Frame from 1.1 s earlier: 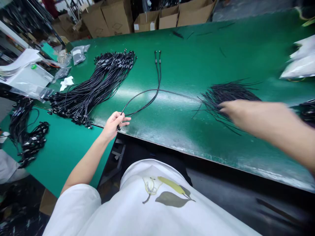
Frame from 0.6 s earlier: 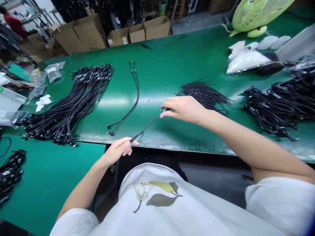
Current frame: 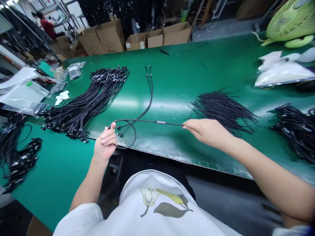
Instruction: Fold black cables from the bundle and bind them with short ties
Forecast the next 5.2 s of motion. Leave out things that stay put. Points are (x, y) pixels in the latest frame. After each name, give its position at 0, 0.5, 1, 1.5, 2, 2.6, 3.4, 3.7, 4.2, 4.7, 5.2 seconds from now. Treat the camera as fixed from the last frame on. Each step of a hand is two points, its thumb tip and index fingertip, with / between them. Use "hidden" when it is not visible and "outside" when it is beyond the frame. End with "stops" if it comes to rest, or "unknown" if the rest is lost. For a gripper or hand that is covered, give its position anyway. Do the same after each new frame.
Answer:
black cable: (129, 121) (143, 137) (151, 135) (150, 135) (156, 138) (167, 147) (167, 143) (162, 151) (166, 156) (167, 144) (169, 140)
left hand: (107, 126)/(111, 120) (136, 137)/(142, 134) (144, 135)/(147, 147) (144, 138)/(147, 144) (150, 145)/(155, 150) (161, 155)/(159, 166) (164, 144)/(164, 155) (163, 147)/(162, 157) (167, 155)/(165, 162) (166, 149)/(165, 154) (169, 145)/(168, 149)
right hand: (183, 128)/(182, 129) (163, 156)/(170, 160) (159, 128)/(158, 137) (156, 135)/(156, 142) (165, 128)/(165, 138) (178, 127)/(162, 136) (183, 119)/(169, 125) (168, 150)/(161, 149) (170, 154)/(171, 155) (222, 110)/(203, 111) (259, 106)/(253, 106)

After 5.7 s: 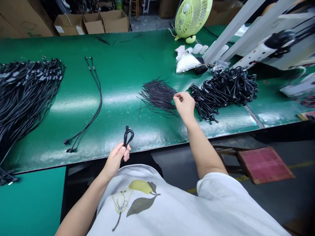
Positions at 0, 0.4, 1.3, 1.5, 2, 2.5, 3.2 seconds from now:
black cable: (127, 139) (122, 142) (121, 138) (126, 137) (123, 148) (114, 132) (104, 148)
short black twist tie: (174, 97) (166, 104) (123, 144) hidden hidden hidden hidden
left hand: (126, 146)/(129, 150) (121, 149)/(124, 152) (123, 143)/(125, 136) (124, 146)/(126, 139) (124, 151)/(122, 156) (116, 148)/(119, 133) (87, 136)/(109, 145)
right hand: (176, 98)/(173, 98) (168, 104)/(167, 105) (131, 148)/(131, 150) (125, 148)/(127, 149) (123, 154)/(127, 153) (115, 142)/(117, 143) (110, 146)/(114, 150)

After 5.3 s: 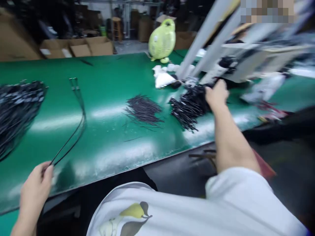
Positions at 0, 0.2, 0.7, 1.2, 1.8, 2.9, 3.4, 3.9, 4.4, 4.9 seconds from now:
black cable: hidden (82, 120) (57, 139) (44, 108) (97, 113) (52, 143) (56, 149) (71, 160) (92, 156) (93, 157)
right hand: (208, 88)/(221, 80) (168, 100)/(168, 90) (75, 110)/(81, 112) (34, 85)/(44, 85) (115, 100)/(117, 98) (109, 141)/(106, 138) (110, 140)/(108, 137) (97, 185)/(99, 183) (85, 153)/(91, 162) (89, 155)/(90, 163)

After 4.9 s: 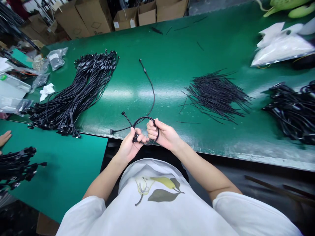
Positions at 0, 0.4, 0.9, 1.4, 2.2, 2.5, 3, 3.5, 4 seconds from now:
black cable: (145, 125) (142, 132) (152, 138) (145, 147) (167, 150) (165, 135) (172, 133) (168, 129) (159, 140)
short black twist tie: hidden hidden hidden hidden hidden (234, 112) (233, 112) (165, 136) hidden
left hand: (135, 127)/(141, 135) (148, 137)/(146, 146) (152, 141)/(156, 147) (153, 139)/(150, 148) (170, 151)/(166, 156) (167, 140)/(164, 145) (173, 138)/(171, 143) (165, 135)/(169, 132) (161, 145)/(158, 146)
right hand: (154, 118)/(152, 125) (149, 125)/(141, 131) (157, 117)/(145, 125) (151, 139)/(153, 134) (168, 150)/(169, 146) (237, 117)/(231, 116) (240, 113)/(234, 114) (170, 139)/(169, 141) (160, 145)/(162, 145)

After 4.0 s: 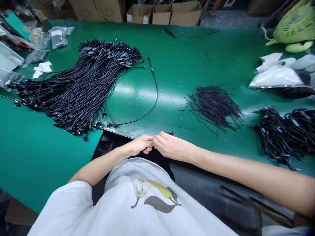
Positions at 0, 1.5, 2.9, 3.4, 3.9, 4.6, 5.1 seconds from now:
black cable: (157, 139) (149, 121) outside hidden hidden hidden hidden
black cable: (156, 102) (156, 102) hidden (150, 114) (139, 83) (127, 112) (133, 124)
left hand: (159, 144)/(154, 145) (148, 126)/(153, 124) unknown
right hand: (158, 144)/(159, 145) (150, 124)/(150, 133) outside (156, 111)/(152, 104) unknown

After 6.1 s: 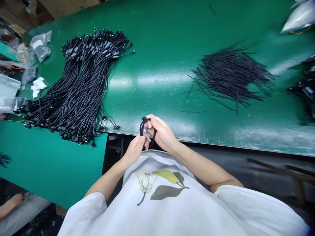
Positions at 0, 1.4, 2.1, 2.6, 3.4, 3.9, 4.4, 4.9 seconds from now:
black cable: (147, 129) (158, 150) (170, 144) (171, 127) (164, 120) (155, 134) (151, 119) (153, 116)
short black twist tie: hidden hidden hidden (256, 89) (159, 127) hidden hidden hidden
left hand: (143, 135)/(148, 141) (156, 152)/(152, 157) (167, 145)/(165, 150) (170, 133)/(168, 139) (157, 129)/(162, 127) (157, 138)/(152, 141) (152, 127)/(156, 123) (139, 126)/(158, 134)
right hand: (151, 118)/(149, 126) (159, 155)/(163, 150) (174, 147)/(176, 142) (263, 90)/(253, 92) (164, 134)/(160, 132) (158, 141)/(158, 141) (153, 127)/(153, 129) (154, 122)/(155, 126)

